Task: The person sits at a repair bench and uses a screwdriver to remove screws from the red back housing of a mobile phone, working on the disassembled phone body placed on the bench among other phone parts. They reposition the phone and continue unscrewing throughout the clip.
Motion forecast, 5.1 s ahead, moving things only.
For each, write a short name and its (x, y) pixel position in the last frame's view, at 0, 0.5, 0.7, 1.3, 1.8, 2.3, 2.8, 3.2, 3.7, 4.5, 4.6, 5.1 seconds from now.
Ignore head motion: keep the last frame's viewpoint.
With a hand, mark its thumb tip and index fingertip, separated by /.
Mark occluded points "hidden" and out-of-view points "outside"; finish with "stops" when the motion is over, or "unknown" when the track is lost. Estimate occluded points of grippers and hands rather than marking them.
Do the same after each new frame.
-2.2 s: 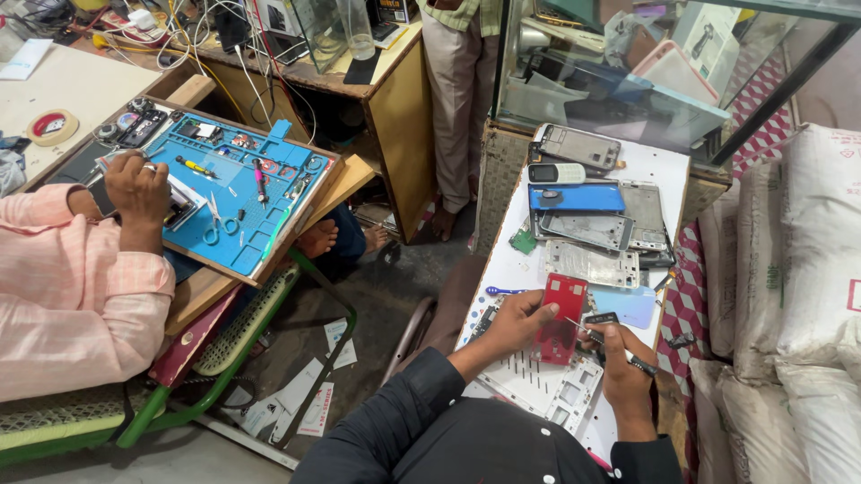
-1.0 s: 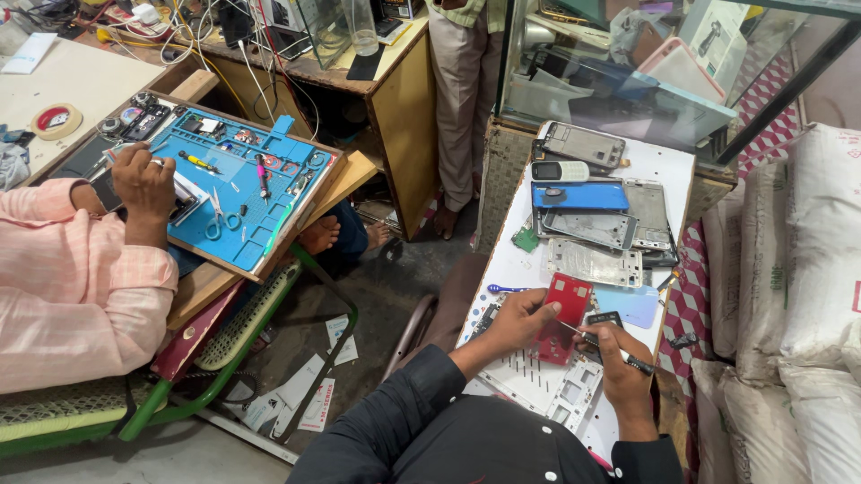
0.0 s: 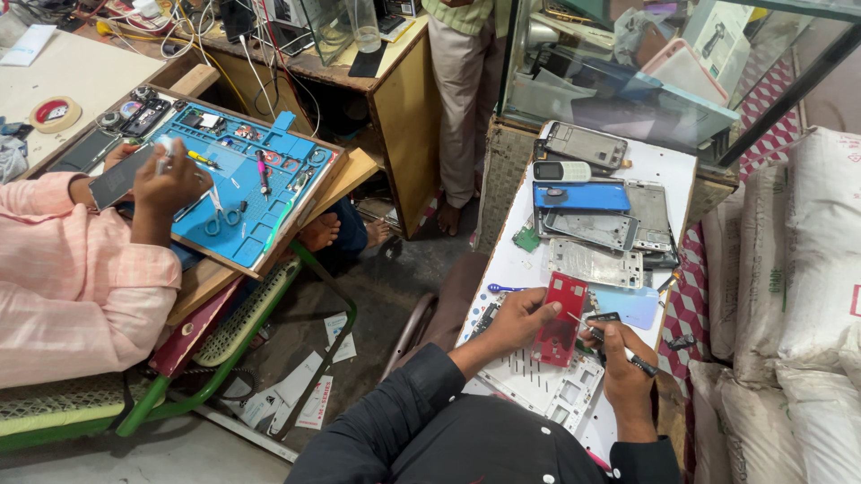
red phone back housing: (561, 319) (559, 319) (557, 320) (553, 324) (549, 327) (543, 331) (536, 331) (531, 331) (523, 333) (511, 324) (507, 324) (546, 309)
black and white screwdriver: (619, 348) (615, 348) (612, 349) (608, 354) (603, 357) (594, 360) (587, 366) (574, 367) (575, 365) (555, 358) (552, 358) (600, 339)
left hand: (559, 304)/(561, 314) (557, 306)/(558, 315) (554, 307)/(555, 316) (551, 311)/(552, 321) (546, 314)/(548, 323) (539, 317)/(541, 326) (534, 316)/(534, 328) (527, 317)/(524, 330) (520, 319)/(510, 332) (509, 309)/(501, 323) (508, 308)/(504, 320) (538, 293)/(544, 298)
right hand: (610, 323)/(589, 320) (606, 325)/(585, 324) (605, 327)/(584, 325) (601, 333)/(579, 330) (595, 334)/(574, 332) (588, 338)/(568, 335) (577, 341)/(558, 339) (564, 345)/(547, 343) (566, 343)/(547, 341) (543, 332)/(527, 331) (543, 331)/(525, 329) (585, 313)/(566, 313)

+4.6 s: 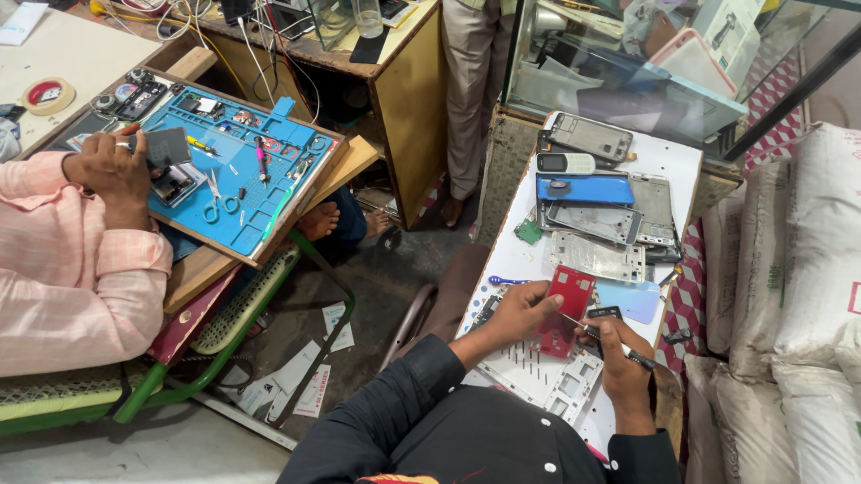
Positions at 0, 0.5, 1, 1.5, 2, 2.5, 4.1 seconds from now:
red phone back housing: (565, 311) (605, 295) (646, 296) (661, 300) (659, 303) (674, 323) (739, 406)
black and white screwdriver: (616, 346) (665, 326) (679, 318) (732, 338) (732, 338) (750, 366) hidden
left hand: (566, 294)/(561, 307) (597, 278)/(601, 284) (648, 292)/(638, 306) (661, 293)/(665, 289) (657, 293)/(662, 294) (670, 310)/(672, 314) (735, 416)/(734, 408)
right hand: (607, 317)/(584, 316) (649, 299)/(624, 299) (679, 291)/(664, 286) (719, 309)/(704, 297) (733, 318)/(700, 318) (744, 339)/(708, 346) outside

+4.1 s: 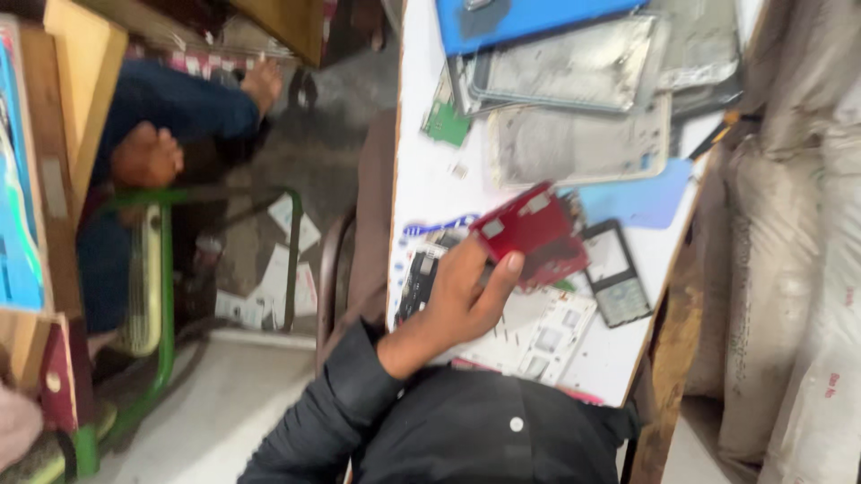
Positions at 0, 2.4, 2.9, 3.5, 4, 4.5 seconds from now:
red phone back housing: (530, 238) (547, 272) (562, 255) (567, 255) (570, 251) (539, 245)
black and white screwdriver: hidden hidden hidden hidden outside (707, 330)
left hand: (519, 255)/(527, 239) (528, 278)/(536, 265) (542, 265)/(538, 252) (549, 262)/(547, 250) (550, 258)/(548, 247) (518, 261)/(529, 239)

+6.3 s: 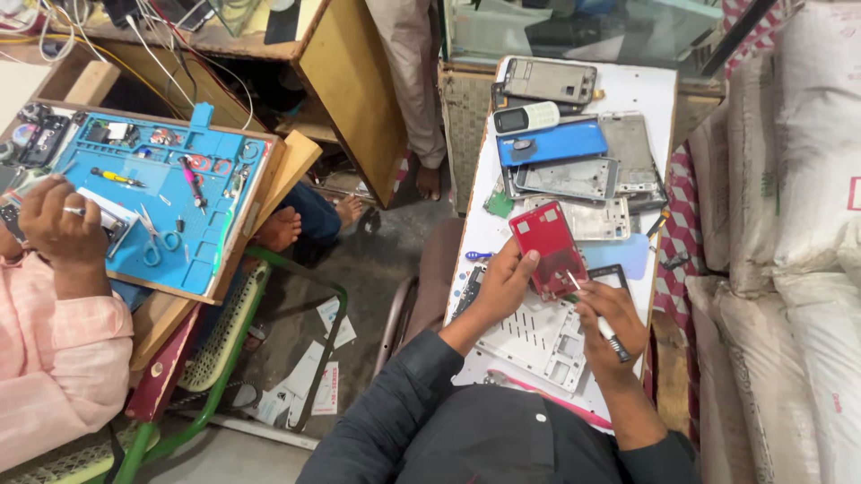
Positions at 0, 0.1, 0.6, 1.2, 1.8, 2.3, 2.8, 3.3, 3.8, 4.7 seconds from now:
red phone back housing: (549, 250) (549, 249) (547, 242) (545, 238) (547, 228) (572, 263) (566, 284) (557, 282) stops
black and white screwdriver: (603, 325) (594, 323) (590, 311) (582, 307) (589, 291) (622, 304) (615, 324) (609, 315) stops
left hand: (535, 252)/(542, 239) (535, 251)/(543, 239) (535, 247)/(542, 232) (537, 244)/(538, 222) (540, 232)/(538, 218) (560, 270)/(564, 249) (489, 275)/(490, 262) (491, 272)/(486, 245) (496, 273)/(490, 247) (501, 278)/(494, 253)
right hand: (576, 301)/(582, 293) (568, 301)/(576, 291) (565, 291)/(568, 278) (559, 283)/(560, 271) (568, 277)/(571, 258) (592, 290)/(603, 268) (596, 299)/(602, 289) (591, 294)/(591, 285) (592, 288)/(595, 280) (594, 296)/(597, 290)

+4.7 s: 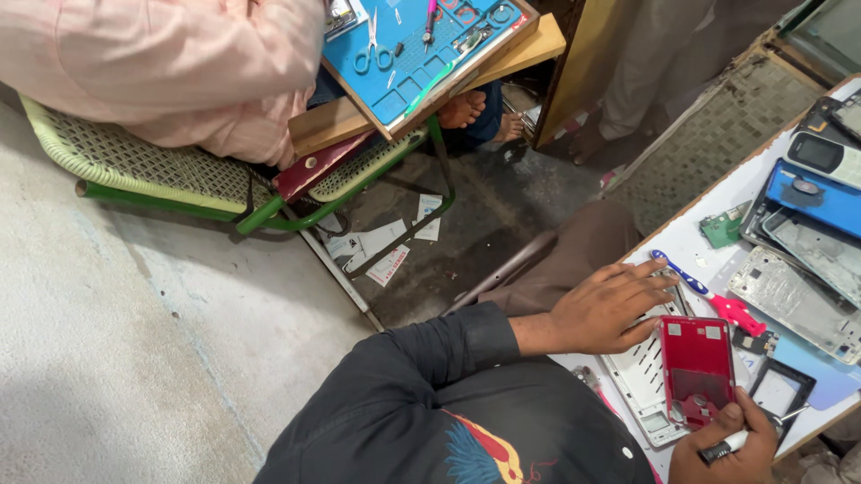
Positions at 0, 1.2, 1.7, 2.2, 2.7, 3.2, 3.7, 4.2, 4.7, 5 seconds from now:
red phone back housing: (698, 371) (694, 381) (691, 376) (689, 372) (684, 377) (688, 377) (720, 380) (688, 352) (668, 343) (668, 339)
black and white screwdriver: (739, 438) (739, 448) (737, 445) (727, 441) (724, 444) (725, 447) (747, 454) (737, 440) (717, 437) (700, 435)
left hand: (653, 326)/(667, 300) (659, 335)/(670, 314) (660, 334)/(671, 312) (660, 333)/(676, 308) (652, 336)/(662, 312) (646, 344)/(660, 313) (696, 354)/(706, 345) (695, 336)/(711, 340) (684, 341)/(706, 338) (679, 329)/(711, 344)
right hand: (733, 411)/(736, 405) (734, 416)/(738, 405) (730, 414)/(737, 402) (727, 409)/(733, 396) (720, 412)/(726, 399) (721, 418)/(723, 412) (741, 429)/(750, 420) (735, 409)/(739, 396) (713, 402)/(722, 393) (697, 401)/(703, 388)

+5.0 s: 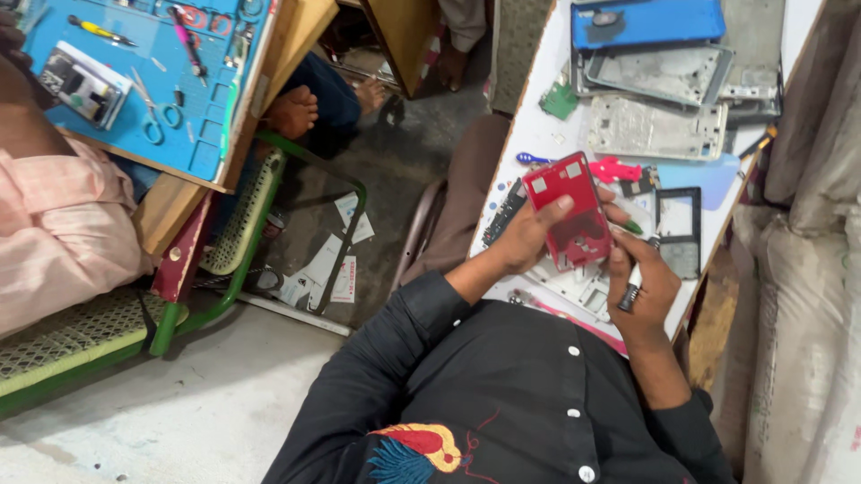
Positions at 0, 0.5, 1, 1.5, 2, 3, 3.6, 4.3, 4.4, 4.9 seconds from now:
red phone back housing: (569, 211) (578, 231) (572, 232) (578, 233) (578, 240) (578, 228) (599, 217) (598, 208) (600, 205) (605, 188)
black and white screwdriver: (636, 276) (648, 295) (648, 311) (654, 319) (656, 328) (651, 290) (658, 269) (653, 273) (652, 275) (650, 261)
left hand: (569, 198)/(607, 192) (549, 206)/(610, 206) (531, 204)/(610, 211) (562, 209)/(610, 212) (570, 214)/(607, 223) (573, 195)/(599, 212) (589, 211)/(618, 219) (587, 209)/(616, 197) (587, 203)/(609, 189) (583, 193)/(603, 177)
right hand: (619, 249)/(621, 234) (658, 302)/(626, 258) (630, 287)/(636, 276) (640, 293)/(636, 280) (652, 296)/(642, 292) (645, 262)/(633, 251) (645, 248)/(647, 226) (642, 244)/(638, 231) (642, 244)/(638, 232) (635, 234)/(637, 222)

